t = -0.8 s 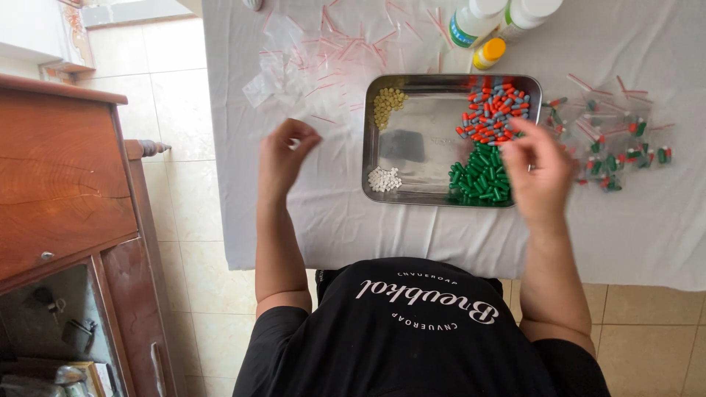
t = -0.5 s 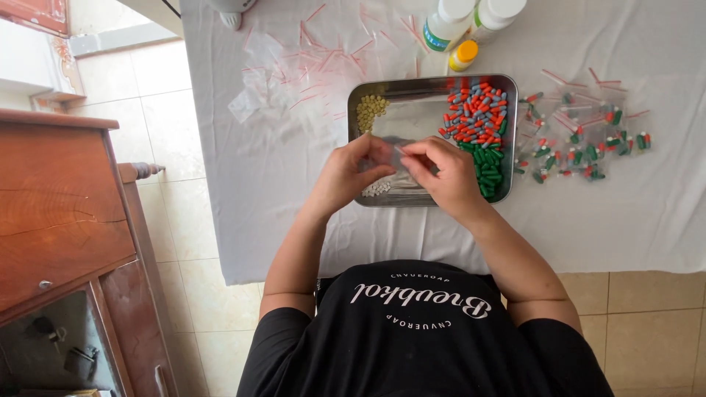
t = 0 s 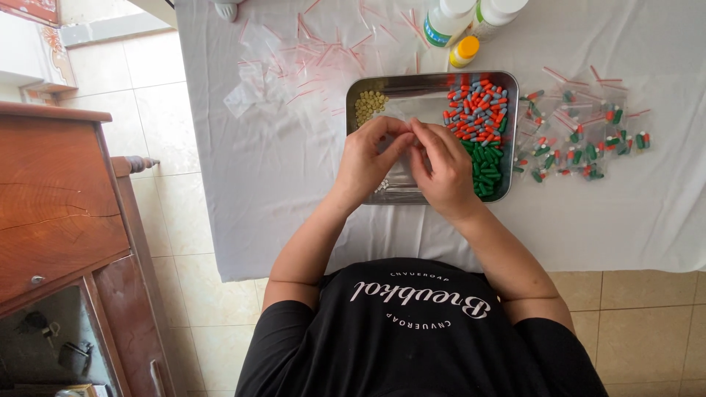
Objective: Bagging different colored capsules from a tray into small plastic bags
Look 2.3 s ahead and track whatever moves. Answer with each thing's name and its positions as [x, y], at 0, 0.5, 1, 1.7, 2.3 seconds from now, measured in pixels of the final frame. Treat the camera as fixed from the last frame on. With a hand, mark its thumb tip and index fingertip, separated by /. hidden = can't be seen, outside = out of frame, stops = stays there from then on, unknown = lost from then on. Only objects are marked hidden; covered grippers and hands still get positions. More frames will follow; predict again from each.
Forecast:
small clear zip bag with red seal: [403, 152] [403, 153] [409, 153] [405, 149] [419, 156]
left hand: [416, 138]/[411, 131] [408, 140]/[408, 137] [403, 141]/[394, 144] [398, 134]/[401, 130] [415, 157]/[423, 141]
right hand: [412, 140]/[411, 120] [413, 141]/[409, 126] [420, 133]/[421, 134] [409, 137]/[409, 136] [427, 146]/[433, 148]

